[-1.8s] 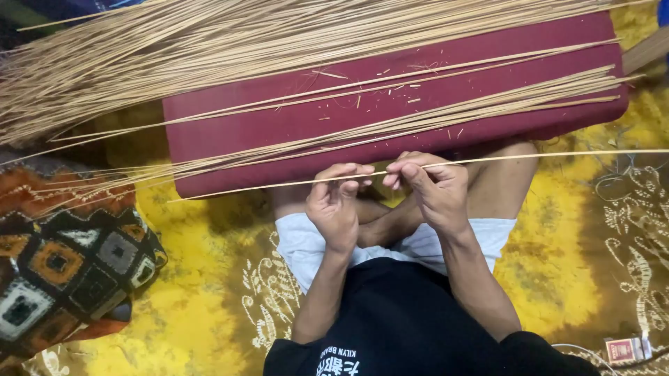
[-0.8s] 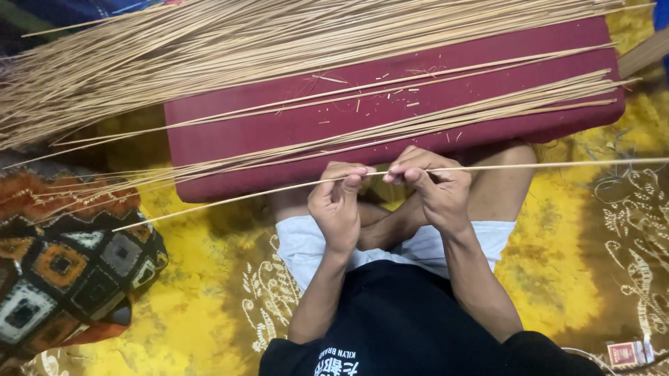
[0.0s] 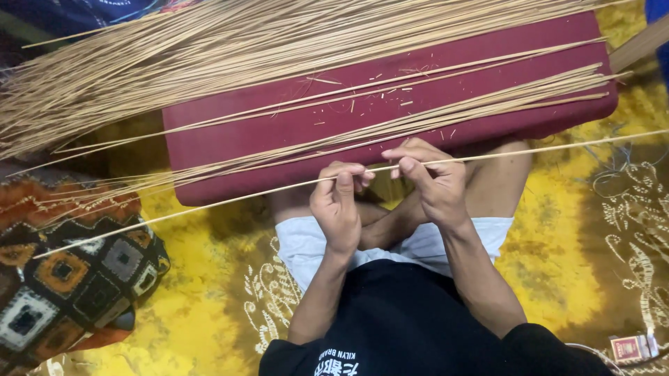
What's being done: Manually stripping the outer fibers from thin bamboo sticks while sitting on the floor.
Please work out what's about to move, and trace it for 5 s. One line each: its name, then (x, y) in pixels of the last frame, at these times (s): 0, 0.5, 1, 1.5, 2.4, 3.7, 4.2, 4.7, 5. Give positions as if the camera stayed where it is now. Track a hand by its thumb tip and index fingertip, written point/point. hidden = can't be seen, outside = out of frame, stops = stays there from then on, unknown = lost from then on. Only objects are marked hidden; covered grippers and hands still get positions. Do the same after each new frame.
thin bamboo stick: (374, 170) (373, 170) (370, 170) (365, 172) (349, 176) (340, 177) (337, 189) (338, 192) (335, 187)
left hand: (345, 168)/(365, 172) (341, 168)/(359, 166) (333, 172)/(360, 187) (343, 168)/(359, 170) (346, 170)/(365, 174) (327, 180)/(343, 175) (333, 192)/(353, 190) (330, 192)/(350, 188) (318, 188)/(336, 185)
right hand: (401, 161)/(387, 157) (401, 164)/(386, 164) (407, 162)/(396, 165) (400, 167)/(388, 170) (390, 175)/(383, 176) (409, 167)/(395, 166) (408, 169)/(393, 173) (394, 174)/(393, 190) (385, 190)/(381, 182)

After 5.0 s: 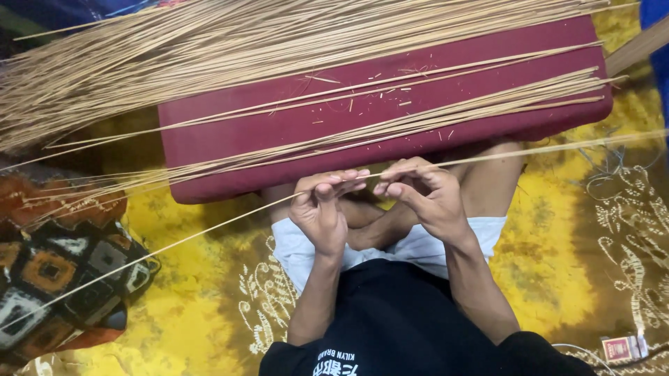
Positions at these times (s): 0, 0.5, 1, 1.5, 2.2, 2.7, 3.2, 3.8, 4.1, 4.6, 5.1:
thin bamboo stick: (334, 185) (336, 186) (336, 190) (331, 186) (329, 188) (322, 191) (325, 189) (326, 184) stops
left hand: (318, 185)/(335, 183) (321, 189)/(340, 184) (356, 182)/(360, 183) (338, 178)/(342, 178) (338, 181)/(340, 180) (359, 179)/(353, 181) (357, 179)/(351, 186) (358, 173)/(352, 179) (340, 171)/(336, 172) (343, 167)/(336, 168) (363, 172)/(347, 180)
right hand: (385, 188)/(380, 180) (386, 178)/(377, 179) (394, 173)/(391, 178) (379, 182)/(374, 184) (383, 182)/(375, 187) (400, 171)/(390, 175) (395, 174)/(383, 177) (402, 167)/(389, 178) (389, 175)/(383, 190) (408, 159)/(402, 160) (387, 174)/(385, 172)

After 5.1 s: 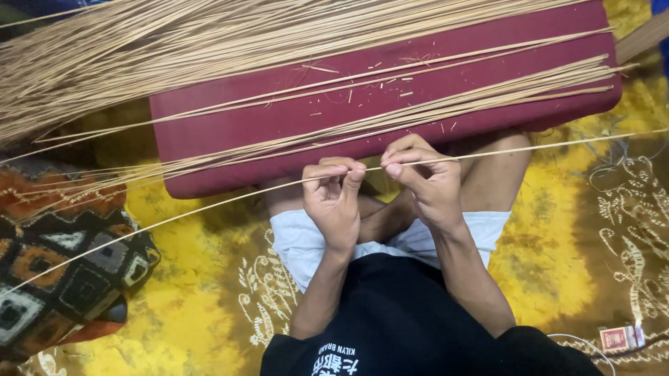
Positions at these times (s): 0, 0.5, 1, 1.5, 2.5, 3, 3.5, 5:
thin bamboo stick: (324, 176) (318, 173) (305, 175) (285, 180) (236, 180) (225, 184) (222, 180) (225, 178)
left hand: (362, 167)/(345, 175) (341, 164)/(325, 170) (340, 162)/(335, 164) (334, 162)/(327, 167) (346, 159)/(327, 154) (330, 160)/(320, 162) (313, 161)/(303, 163) (307, 156)/(298, 161)
right hand: (386, 169)/(384, 166) (454, 151)/(437, 153) (412, 151)/(411, 139) (416, 148)/(408, 138) (403, 150)/(396, 156) (444, 136)/(415, 168) (463, 167)/(425, 151) (435, 144)/(427, 158)

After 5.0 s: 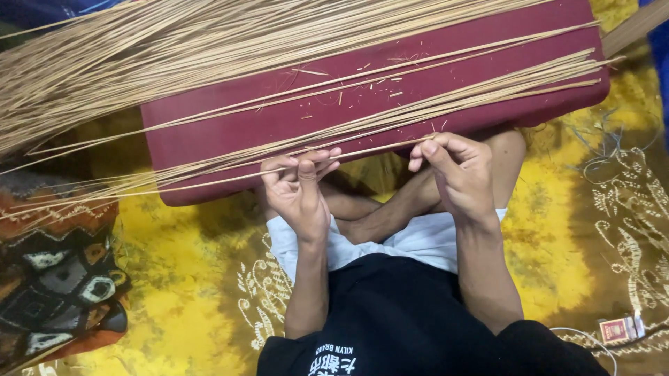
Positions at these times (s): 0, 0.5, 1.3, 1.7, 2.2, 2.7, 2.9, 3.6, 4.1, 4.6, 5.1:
thin bamboo stick: (219, 182) (219, 182) (222, 192) (227, 187) (228, 190) (229, 196) (229, 197) (234, 192) (231, 185) (226, 178) (220, 170)
left hand: (301, 158)/(292, 163) (296, 161)/(289, 164) (321, 166)/(312, 171) (317, 164)/(307, 170) (317, 166)/(306, 172) (324, 166)/(314, 173) (325, 166)/(314, 174) (323, 166)/(313, 173) (317, 163)/(306, 169) (312, 158)/(301, 164) (314, 154)/(303, 148)
right hand: (428, 142)/(420, 155) (426, 155)/(420, 131) (425, 141)/(420, 147) (430, 146)/(424, 153) (396, 172)/(416, 111) (427, 136)/(416, 135) (425, 134)/(413, 138) (405, 147)/(397, 154) (387, 166)/(379, 177) (384, 181)/(384, 196) (392, 80)/(401, 94)

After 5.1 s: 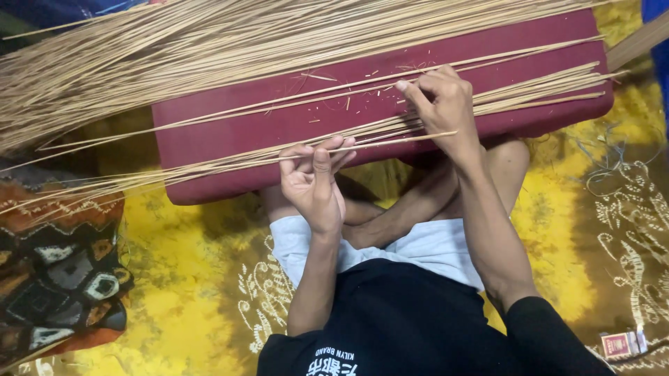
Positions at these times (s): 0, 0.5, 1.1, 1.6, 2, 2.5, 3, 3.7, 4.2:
thin bamboo stick: (228, 168) (218, 163) (223, 188) (223, 180) (216, 173) (203, 167) (211, 165) (219, 184) (226, 172)
left hand: (321, 155)/(310, 148) (319, 139)/(310, 144) (336, 148)/(344, 141) (332, 146)/(341, 140) (329, 144)/(341, 138) (307, 137)/(321, 133) (291, 144)/(305, 142) (310, 159)/(325, 155) (299, 156)/(313, 153)
right hand: (399, 85)/(407, 98) (389, 156)/(378, 122) (410, 120)/(398, 136) (379, 143)/(374, 155) (366, 174)/(366, 187) (394, 115)/(384, 45) (413, 139)/(417, 102) (424, 128)/(411, 134) (395, 126)/(397, 143)

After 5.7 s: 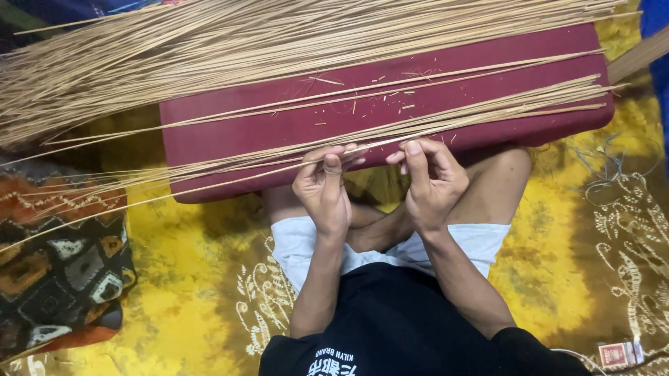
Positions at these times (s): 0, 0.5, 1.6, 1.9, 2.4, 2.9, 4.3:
thin bamboo stick: (230, 182) (227, 174) (234, 167) (236, 168) (227, 176) (229, 175) (229, 167)
left hand: (330, 152)/(341, 147) (319, 151)/(332, 146) (381, 159)/(352, 148) (383, 163)/(359, 150) (353, 156)/(344, 158) (347, 154)/(338, 158) (340, 149)/(331, 152)
right hand: (409, 140)/(401, 147) (388, 148)/(383, 167) (414, 154)/(404, 155) (422, 151)/(410, 153) (454, 145)/(421, 145) (429, 149)/(417, 158) (443, 99)/(445, 136)

